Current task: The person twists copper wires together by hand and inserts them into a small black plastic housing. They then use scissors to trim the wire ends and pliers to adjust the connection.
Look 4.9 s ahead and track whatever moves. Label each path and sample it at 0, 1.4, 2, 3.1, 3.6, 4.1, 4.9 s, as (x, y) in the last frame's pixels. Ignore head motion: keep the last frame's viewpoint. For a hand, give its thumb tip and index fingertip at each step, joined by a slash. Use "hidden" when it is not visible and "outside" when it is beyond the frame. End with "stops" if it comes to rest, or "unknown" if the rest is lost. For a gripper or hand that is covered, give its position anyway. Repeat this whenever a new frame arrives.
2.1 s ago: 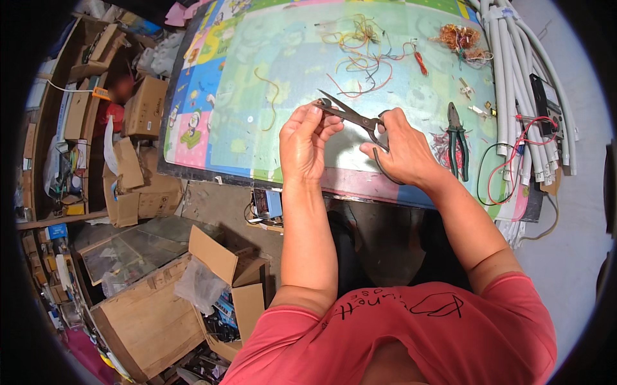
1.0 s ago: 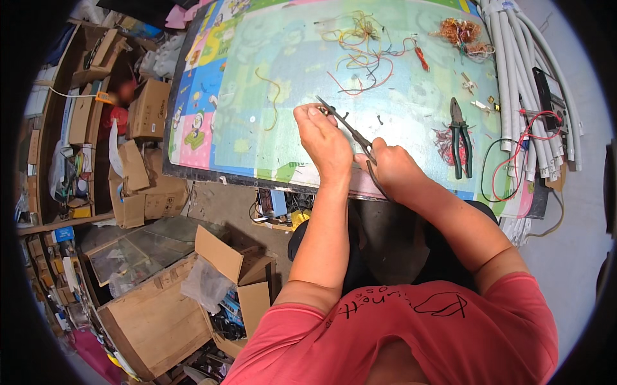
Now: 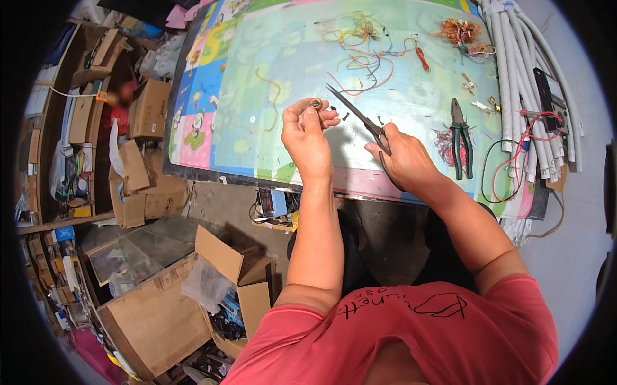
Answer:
black metal scissors: (372, 127) (383, 102) (385, 101) (392, 128) stops
green-handled pliers: (460, 133) (460, 133) (460, 133) (460, 133) (459, 132) (460, 133) (432, 150)
small copper wire coil: (315, 103) (367, 113) (370, 111) (343, 108) (352, 108) (365, 110) (316, 210)
left hand: (311, 107)/(314, 101) (363, 115)/(363, 111) (368, 113)/(363, 111) (340, 117)/(353, 98) (339, 109)/(365, 98) (357, 110)/(372, 108) (316, 216)/(316, 206)
right hand: (368, 148)/(391, 144) (374, 120)/(378, 126) (376, 120)/(378, 120) (415, 139)/(414, 137) (457, 149)/(474, 140) (450, 160)/(470, 143) (425, 109)/(426, 118)

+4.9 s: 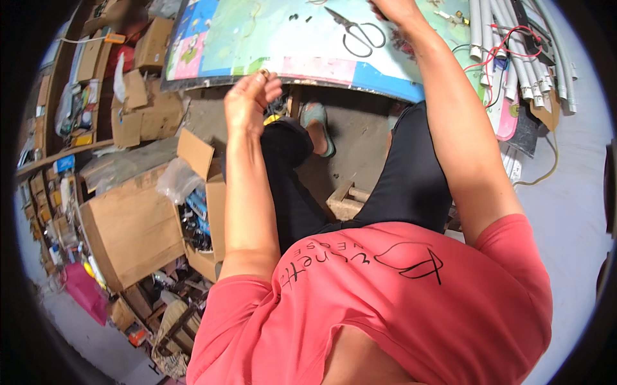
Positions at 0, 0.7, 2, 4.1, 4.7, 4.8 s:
green-handled pliers: (363, 18) (287, 20) (339, 119) (352, 120) (365, 119) (364, 120)
small copper wire coil: (263, 73) (266, 98) hidden (342, 121) hidden hidden
left hand: (261, 75)/(265, 72) (266, 99)/(268, 98) (341, 118)/(339, 118) (338, 122)/(339, 123) (340, 121)/(334, 124) (344, 118)/(334, 120)
right hand: outside/(370, 4) (315, 40)/(325, 51) (354, 137)/(361, 145) (361, 135)/(368, 135) (370, 133)/(380, 135) (370, 134)/(380, 136)

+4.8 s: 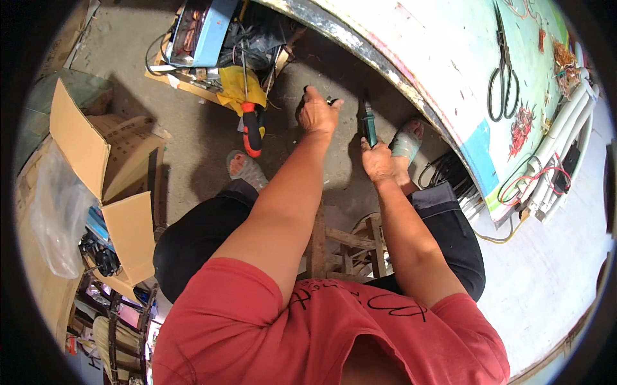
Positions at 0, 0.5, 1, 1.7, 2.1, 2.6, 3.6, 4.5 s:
green-handled pliers: (368, 121) (358, 123) (423, 130) (529, 122) (528, 131) stops
left hand: (335, 100)/(317, 96) (315, 95)/(314, 95) (317, 99)/(316, 101) (410, 106)/(369, 159) outside/(191, 88) (218, 47)/(170, 109) (539, 127)/(525, 105) (485, 26)/(475, 18)
right hand: (364, 139)/(371, 143) (357, 143)/(364, 143) (444, 173)/(454, 149) (517, 128)/(531, 120) (348, 114)/(345, 111) (322, 113)/(319, 111) (484, 57)/(478, 46) (499, 88)/(496, 81)

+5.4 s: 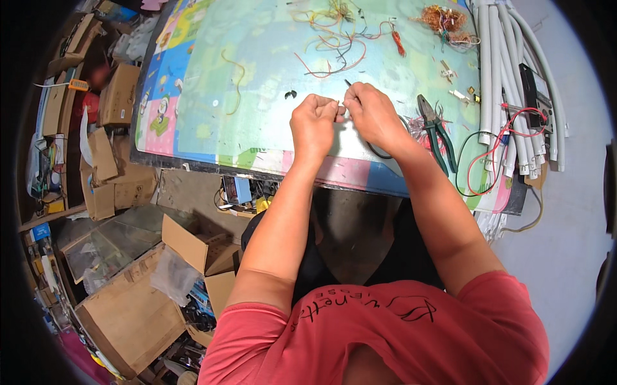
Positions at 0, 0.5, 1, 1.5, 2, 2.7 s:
small copper wire coil: (340, 105) (341, 103) (330, 98) (329, 99) (338, 104) (333, 99)
left hand: (335, 103)/(334, 106) (334, 100)/(335, 106) (326, 96)/(326, 103) (324, 98)/(322, 104) (335, 107)/(335, 110) (329, 98)/(328, 101)
right hand: (350, 101)/(351, 102) (355, 90)/(356, 93) (368, 84)/(366, 87) (377, 78)/(375, 85) (349, 92)/(348, 89) (352, 90)/(350, 95)

